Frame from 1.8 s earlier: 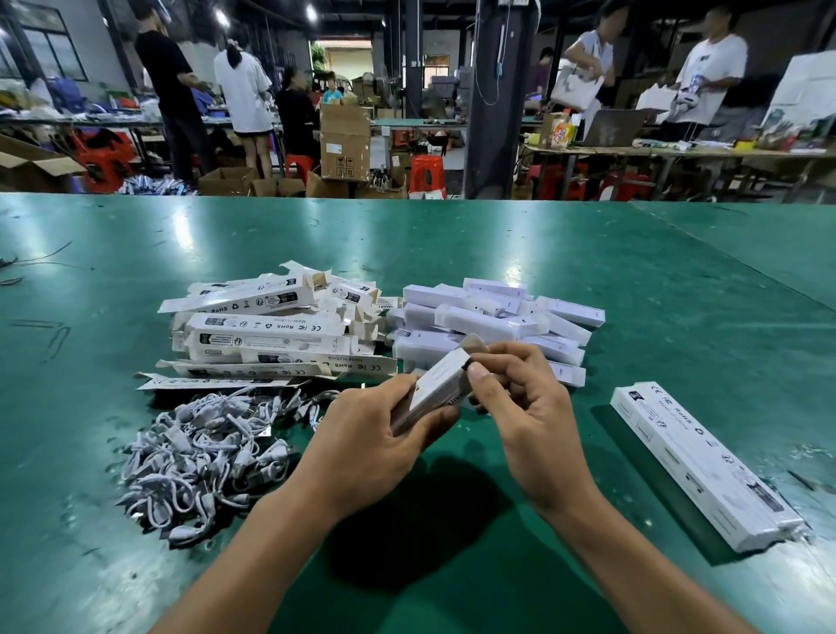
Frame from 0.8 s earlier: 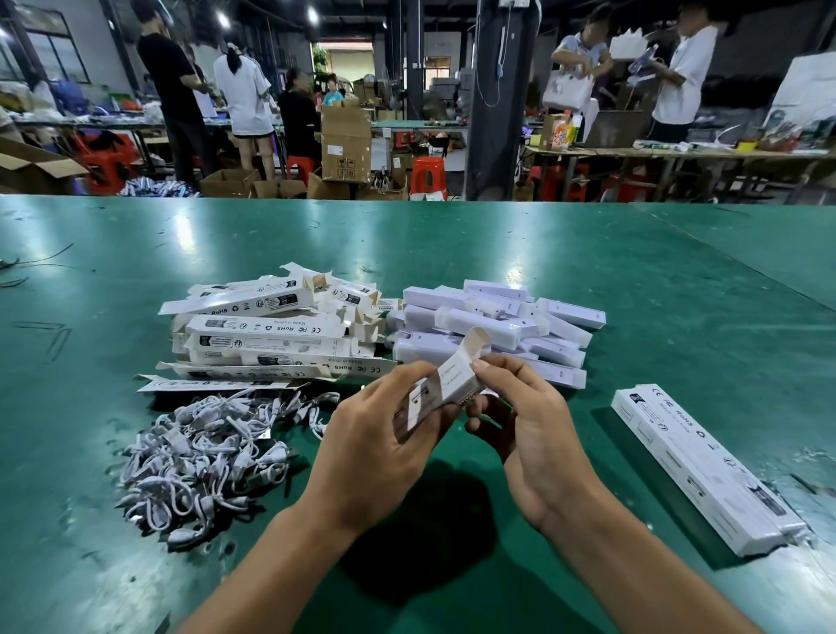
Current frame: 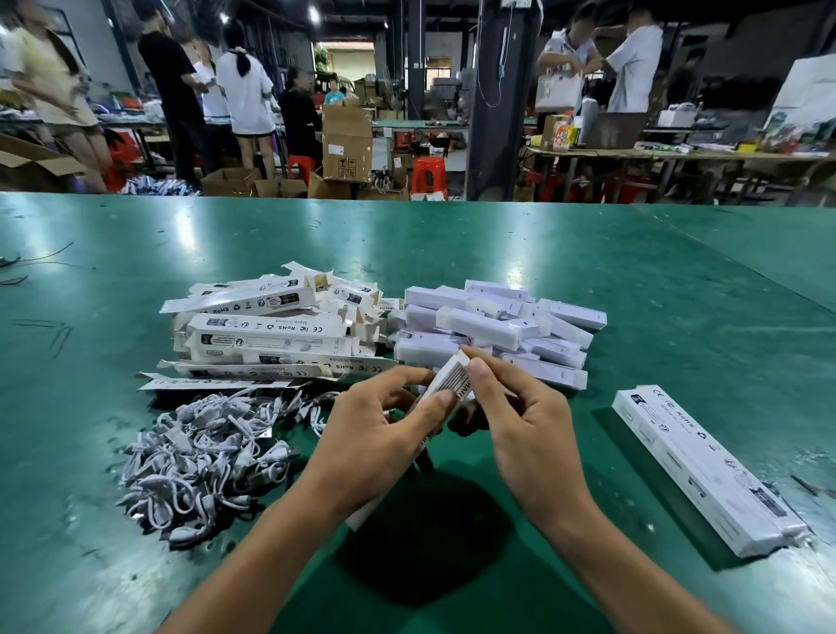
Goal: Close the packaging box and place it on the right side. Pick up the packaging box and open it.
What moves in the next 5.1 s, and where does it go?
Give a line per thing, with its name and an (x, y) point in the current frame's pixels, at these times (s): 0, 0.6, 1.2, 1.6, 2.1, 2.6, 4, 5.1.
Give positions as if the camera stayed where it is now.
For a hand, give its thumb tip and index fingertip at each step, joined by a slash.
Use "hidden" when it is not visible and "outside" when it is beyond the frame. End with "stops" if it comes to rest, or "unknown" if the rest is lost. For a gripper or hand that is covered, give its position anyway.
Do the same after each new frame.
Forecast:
white packaging box: (415, 429) (416, 438) (410, 447) (434, 447) (549, 473) (663, 460) stops
white packaging box: (317, 363) (317, 363) (317, 363) (317, 363) (317, 363) (317, 363) (312, 369) (394, 384)
pale lavender stick lamp: hidden hidden hidden hidden (454, 393) (454, 393) (455, 399) (474, 382)
left hand: (449, 394)/(449, 375) (453, 398)/(456, 380) (443, 389)/(454, 384) (430, 395)/(447, 384) (449, 426)/(467, 427) (441, 427)/(456, 430) (373, 397)/(381, 356) (413, 396)/(425, 374)
right hand: (474, 360)/(456, 353) (484, 365)/(470, 363) (456, 384)/(453, 354) (430, 391)/(468, 332) (496, 420)/(486, 377) (465, 437)/(449, 422) (478, 414)/(492, 412) (438, 397)/(453, 375)

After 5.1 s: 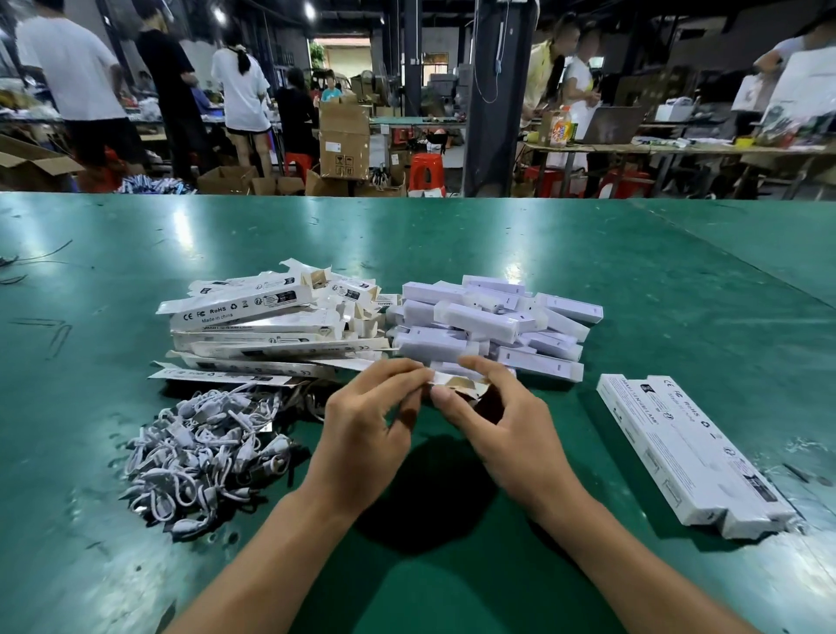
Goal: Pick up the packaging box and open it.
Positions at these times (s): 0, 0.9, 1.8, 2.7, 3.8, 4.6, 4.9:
white packaging box: (392, 376) (380, 344) (385, 352) (425, 362) (411, 348) stops
left hand: (411, 389)/(422, 368) (420, 359)/(424, 368) (418, 364)/(402, 357) (438, 415)/(450, 359) (424, 389)/(434, 355) (439, 407)/(441, 353) (429, 416)/(437, 344)
right hand: (435, 389)/(450, 368) (440, 394)/(441, 376) (438, 393)/(443, 393) (435, 399)/(451, 382) (433, 403)/(442, 391) (443, 387)/(443, 377) (434, 399)/(438, 381)

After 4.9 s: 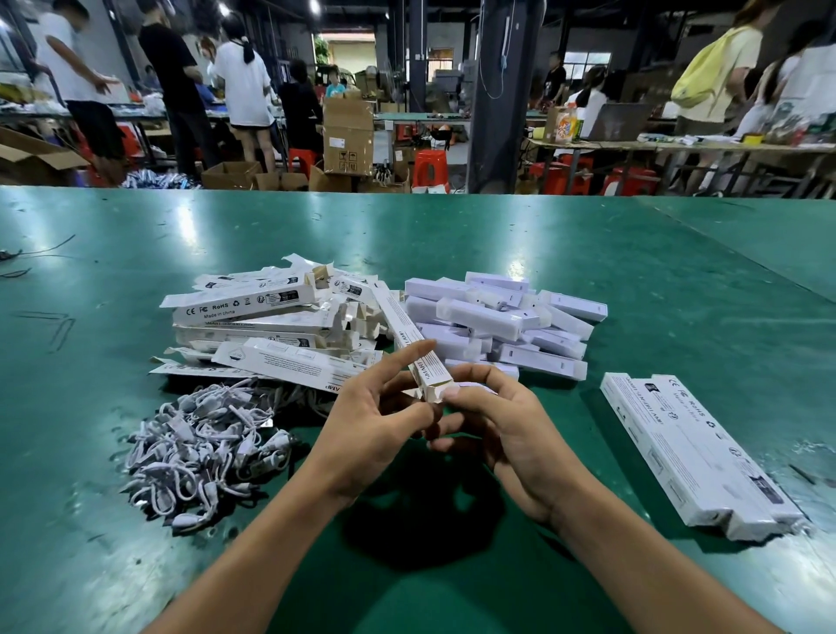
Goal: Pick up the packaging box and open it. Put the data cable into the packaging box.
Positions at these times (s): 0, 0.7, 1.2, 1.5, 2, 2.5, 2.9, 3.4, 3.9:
white packaging box: (410, 340) (423, 348) (423, 341) (417, 353) (407, 338) (409, 354) (410, 396) stops
pale lavender stick lamp: (480, 372) (480, 372) (480, 372) (480, 372) (480, 372) (463, 387) (480, 364) (504, 346) (504, 359)
left hand: (431, 413)/(439, 340) (437, 413)/(448, 345) (416, 364)/(424, 344) (424, 364)/(430, 384) (414, 367)/(409, 358) (425, 380)/(405, 343) (436, 396)/(417, 368) (442, 396)/(423, 382) (442, 395)/(427, 371)
right hand: (435, 396)/(440, 378) (441, 397)/(440, 362) (429, 412)/(426, 372) (430, 406)/(425, 375) (409, 448)/(419, 359) (470, 402)/(486, 362) (502, 364)/(507, 358) (553, 333)/(535, 324) (549, 336)/(528, 327)

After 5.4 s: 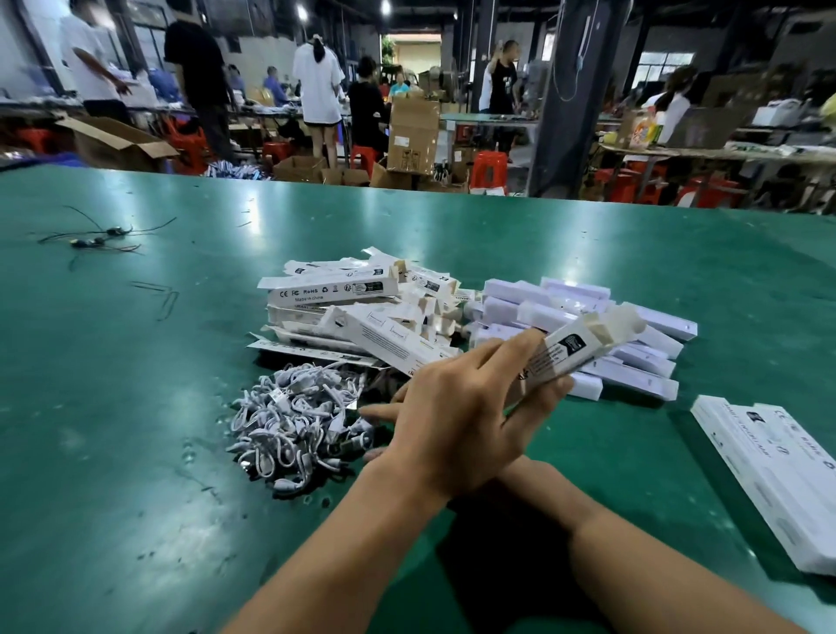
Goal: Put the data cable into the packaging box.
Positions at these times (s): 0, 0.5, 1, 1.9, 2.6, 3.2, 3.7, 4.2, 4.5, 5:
white packaging box: hidden hidden (461, 336) (499, 372) (501, 363) (513, 383) (513, 391) (515, 385) (517, 375) (516, 384)
coiled white data cable: hidden hidden (478, 382) (536, 377) (528, 381) (592, 341) hidden hidden hidden hidden

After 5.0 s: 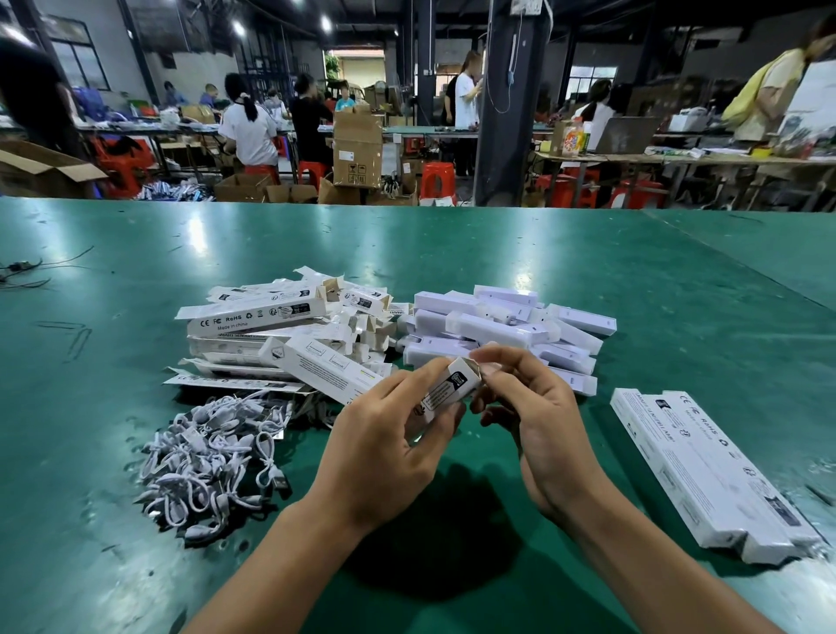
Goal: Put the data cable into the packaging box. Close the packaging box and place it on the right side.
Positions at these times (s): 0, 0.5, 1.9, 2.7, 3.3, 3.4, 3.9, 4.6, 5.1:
white packaging box: (431, 399) (431, 410) (424, 397) (432, 401) (431, 404) (429, 407) (488, 451) (592, 473) (654, 486)
white packaging box: (336, 371) (336, 371) (336, 371) (336, 371) (336, 371) (336, 371) (336, 371) (336, 371) (359, 390)
left hand: (455, 405)/(453, 356) (458, 412)/(454, 368) (442, 400)/(436, 359) (451, 404)/(467, 375) (454, 406)/(460, 378) (453, 405)/(458, 373) (476, 422)/(482, 377) (441, 425)/(449, 422) (374, 383)/(364, 396)
right hand: (476, 372)/(473, 350) (475, 376)/(477, 374) (455, 389)/(456, 365) (462, 376)/(458, 366) (458, 384)/(449, 372) (456, 385)/(447, 371) (487, 371)/(479, 344) (511, 424)/(488, 402) (523, 407)/(515, 404)

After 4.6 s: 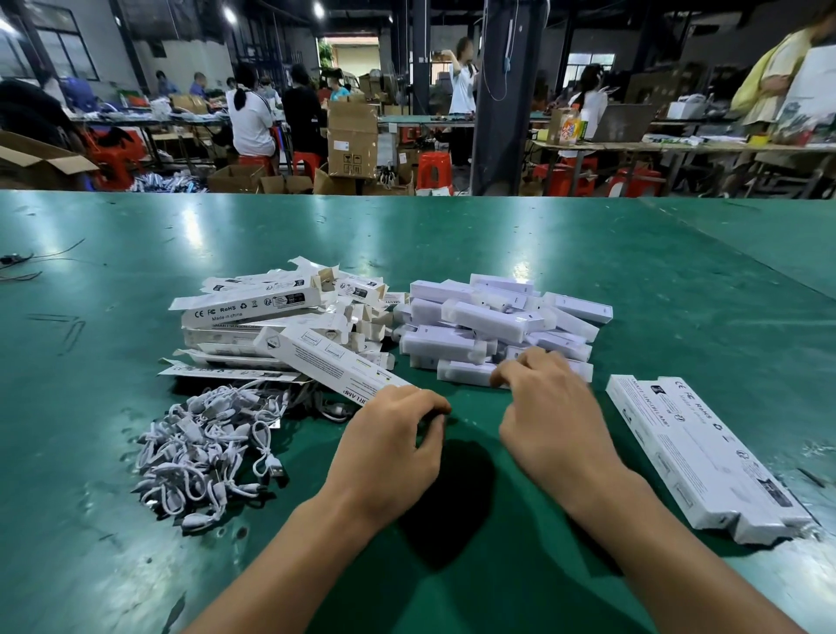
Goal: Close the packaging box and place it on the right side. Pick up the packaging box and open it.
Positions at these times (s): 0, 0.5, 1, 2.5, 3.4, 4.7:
white packaging box: (586, 455) (648, 467) (659, 461) stops
white packaging box: (340, 366) (354, 375) (353, 375) (386, 341) (397, 342) (396, 342)
left hand: (437, 412)/(445, 408) (370, 371)/(360, 384) (381, 370)/(378, 388) (399, 347)/(422, 363) (411, 349)/(427, 372) (409, 344)/(429, 369)
right hand: (507, 410)/(484, 389) (519, 393)/(511, 390) (415, 424)/(429, 375) (429, 396)/(432, 385) (424, 399)/(447, 399) (425, 399)/(431, 388)

